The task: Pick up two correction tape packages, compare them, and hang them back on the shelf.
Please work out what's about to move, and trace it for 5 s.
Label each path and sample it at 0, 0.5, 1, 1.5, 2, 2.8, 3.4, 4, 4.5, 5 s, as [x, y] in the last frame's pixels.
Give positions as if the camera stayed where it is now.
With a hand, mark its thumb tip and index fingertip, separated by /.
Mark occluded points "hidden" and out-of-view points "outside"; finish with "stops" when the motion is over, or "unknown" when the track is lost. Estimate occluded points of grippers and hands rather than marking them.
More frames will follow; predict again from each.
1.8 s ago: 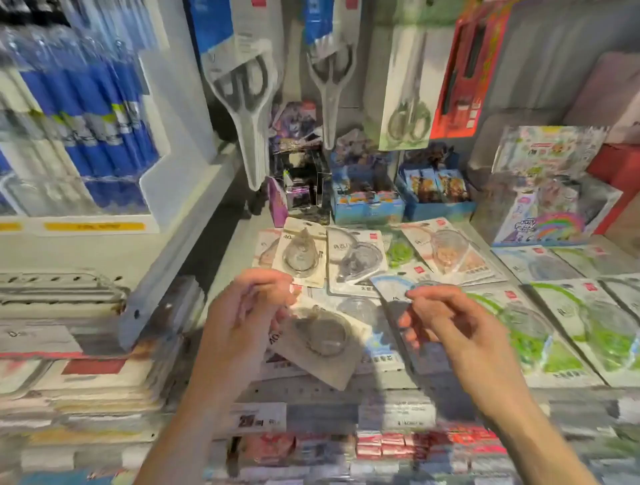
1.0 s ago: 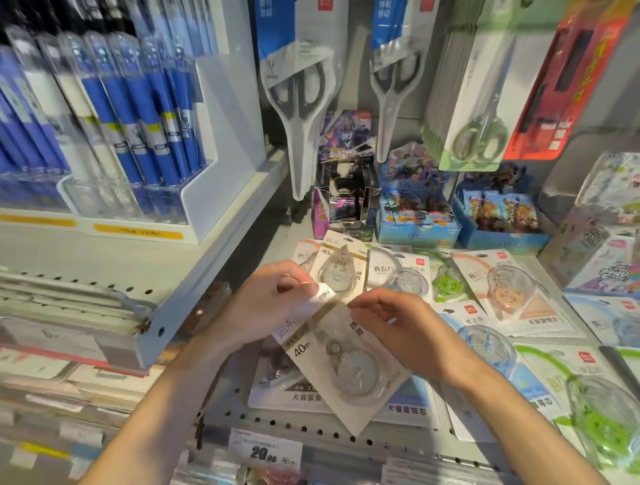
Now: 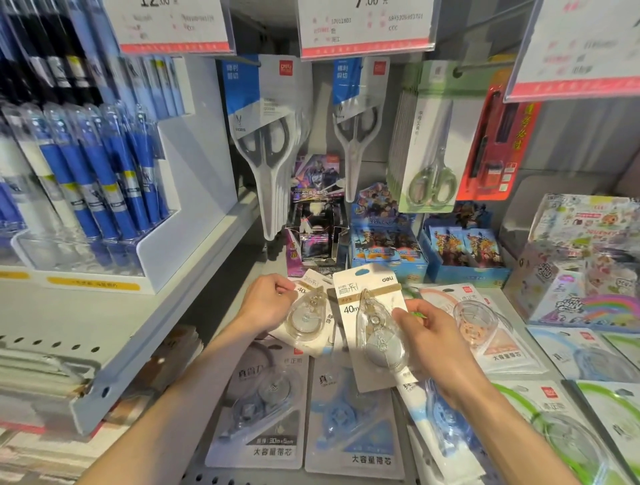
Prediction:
beige 40m correction tape package: [374, 327] [371, 318] [379, 326] outside hidden hidden hidden hidden outside hidden
beige 40m correction tape package: [308, 314] [299, 287] [322, 298] [455, 304] outside outside outside outside outside outside
left hand: [291, 291]/[294, 288] [271, 261]/[273, 252] [328, 292]/[319, 273] [479, 337]/[453, 284] outside outside outside outside outside outside
right hand: [397, 307]/[390, 313] [394, 303]/[383, 307] [375, 324]/[389, 300] [592, 378]/[608, 336] outside outside outside outside outside outside

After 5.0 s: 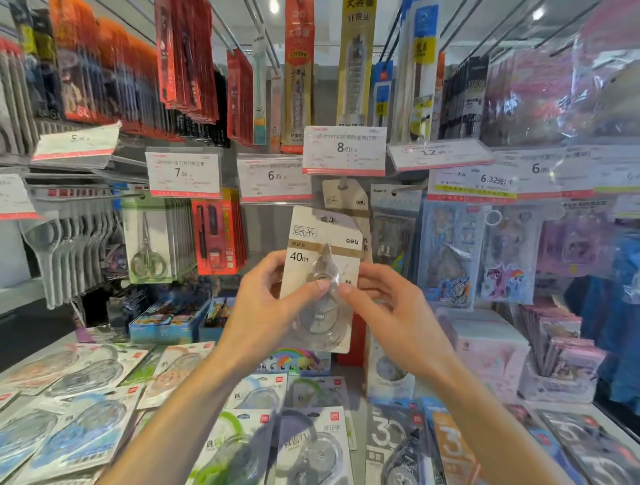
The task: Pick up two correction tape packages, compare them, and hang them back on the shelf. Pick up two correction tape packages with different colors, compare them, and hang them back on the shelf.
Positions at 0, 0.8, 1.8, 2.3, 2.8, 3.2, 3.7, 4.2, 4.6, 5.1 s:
beige 40m correction tape package: [322, 280] [366, 264] [351, 244] [347, 237] [341, 232] [339, 239] [339, 239] [339, 239] hidden hidden
left hand: [325, 282]/[315, 254] [290, 208]/[290, 202] [287, 207]/[288, 196] [321, 227]/[313, 213] [327, 225]/[325, 221] [301, 262]/[303, 254] [189, 411]/[196, 406] outside outside outside/[2, 348]
right hand: [341, 290]/[345, 274] [369, 274]/[389, 246] [349, 246]/[369, 229] [346, 250]/[367, 233] [345, 237]/[352, 234] [375, 283]/[375, 275] [337, 413]/[330, 418] outside [71, 414]/[60, 423] [66, 354]/[57, 356]

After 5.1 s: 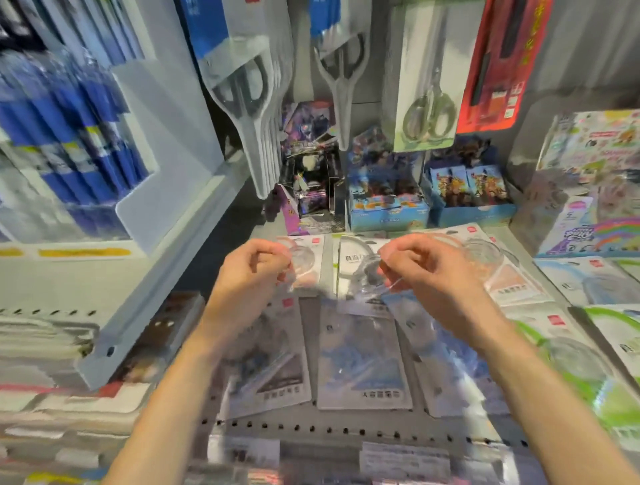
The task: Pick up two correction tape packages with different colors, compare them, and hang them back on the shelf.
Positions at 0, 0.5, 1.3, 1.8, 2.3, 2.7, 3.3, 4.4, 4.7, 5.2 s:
orange correction tape package: [302, 262] [298, 263] [334, 216] [307, 223] [291, 225] [290, 228] [292, 218] outside outside outside
gray correction tape package: [365, 272] [365, 272] [365, 272] [365, 272] [360, 251] [348, 225] [350, 226] outside outside outside
left hand: [286, 256]/[294, 253] [307, 268]/[291, 245] [324, 221]/[306, 195] [309, 220]/[297, 205] [293, 220]/[281, 207] [299, 223]/[286, 209] [323, 228]/[304, 211] outside outside outside
right hand: [387, 257]/[382, 259] [358, 270]/[351, 271] [349, 212]/[357, 201] [387, 232]/[386, 235] [373, 211]/[376, 208] [370, 177]/[372, 173] [358, 218]/[361, 233] outside outside outside

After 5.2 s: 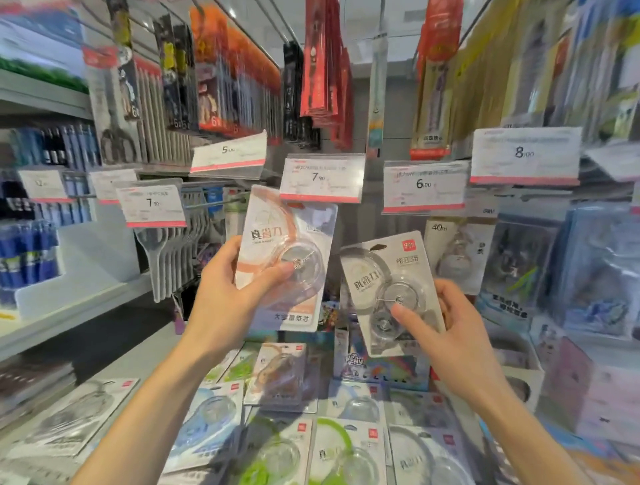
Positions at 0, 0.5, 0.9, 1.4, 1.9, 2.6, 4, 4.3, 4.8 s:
orange correction tape package: [285, 260] [272, 232] [274, 235] [279, 246] [312, 270] [357, 277] [345, 236] stops
gray correction tape package: [392, 294] [346, 240] [343, 232] [347, 237] [332, 245] [308, 258] hidden hidden hidden
left hand: [288, 268]/[276, 241] [272, 239]/[257, 208] [273, 245]/[259, 212] [280, 254]/[270, 227] [308, 272]/[302, 253] [306, 220]/[309, 214] [303, 199]/[308, 208] [301, 198]/[311, 210] [266, 337]/[273, 337]
right hand: [395, 307]/[408, 292] [345, 251]/[361, 242] [343, 239]/[358, 232] [337, 236]/[360, 232] [368, 275]/[374, 265] [370, 281]/[379, 270] [348, 236]/[362, 235] [361, 247]/[365, 251] [396, 366]/[392, 365]

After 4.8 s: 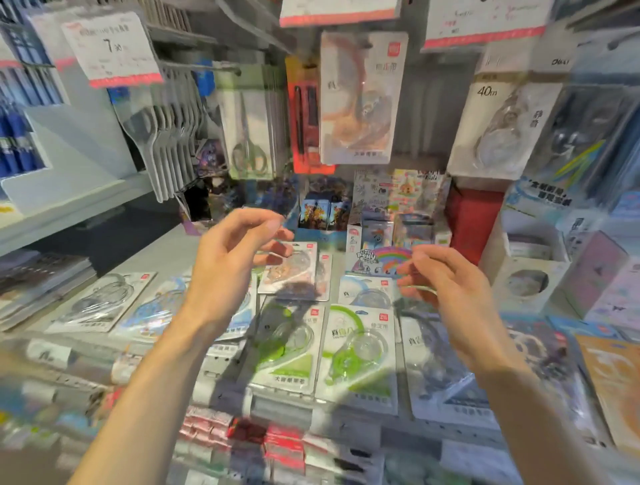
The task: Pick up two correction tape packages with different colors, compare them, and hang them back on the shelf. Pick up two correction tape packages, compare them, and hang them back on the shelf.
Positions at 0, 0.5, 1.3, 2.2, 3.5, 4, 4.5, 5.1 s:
gray correction tape package: [102, 301] [102, 301] [90, 301] [138, 249] [143, 255] [122, 231] [231, 189] [294, 109]
blue correction tape package: [235, 312] [235, 312] [235, 312] [235, 312] [224, 298] [216, 245] [351, 214] [432, 175]
left hand: [274, 222]/[281, 223] [177, 290]/[177, 288] [105, 295]/[120, 281] [136, 256]/[128, 222] [146, 255]/[147, 247] [125, 238]/[131, 223] [233, 203]/[225, 179] [297, 124]/[285, 87]
right hand: [415, 256]/[410, 255] [301, 322]/[297, 312] [168, 266]/[160, 269] [156, 245]/[171, 239] [191, 291]/[248, 267] [190, 249]/[232, 236] [346, 224]/[374, 200] [433, 183]/[458, 156]

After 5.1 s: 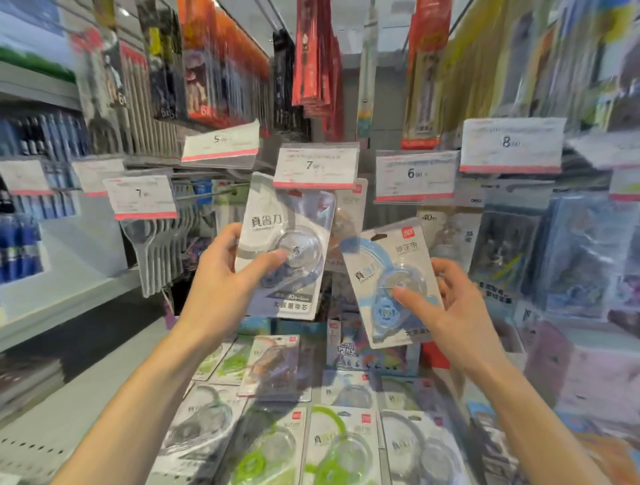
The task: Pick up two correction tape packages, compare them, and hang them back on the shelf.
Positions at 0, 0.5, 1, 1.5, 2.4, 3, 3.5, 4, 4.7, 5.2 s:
gray correction tape package: [283, 247] [264, 227] [261, 230] [276, 246] [347, 254] [327, 224] [328, 229] [322, 231] [332, 229] [330, 226]
blue correction tape package: [394, 283] [344, 238] [340, 230] [343, 233] [343, 233] hidden hidden hidden hidden hidden
left hand: [284, 252]/[276, 228] [259, 234]/[248, 205] [259, 237]/[249, 211] [274, 251]/[265, 227] [300, 200]/[304, 190] [291, 180]/[299, 180] [288, 181]/[301, 192] [308, 223]/[299, 210] [315, 223]/[313, 214] [268, 319]/[278, 326]
right hand: [395, 290]/[412, 269] [342, 242]/[359, 226] [337, 220]/[355, 215] [361, 241]/[369, 236] [361, 267]/[371, 250] [339, 226]/[351, 216] [334, 226]/[349, 223] [339, 234]/[364, 212] [356, 238]/[364, 229] [399, 352]/[396, 357]

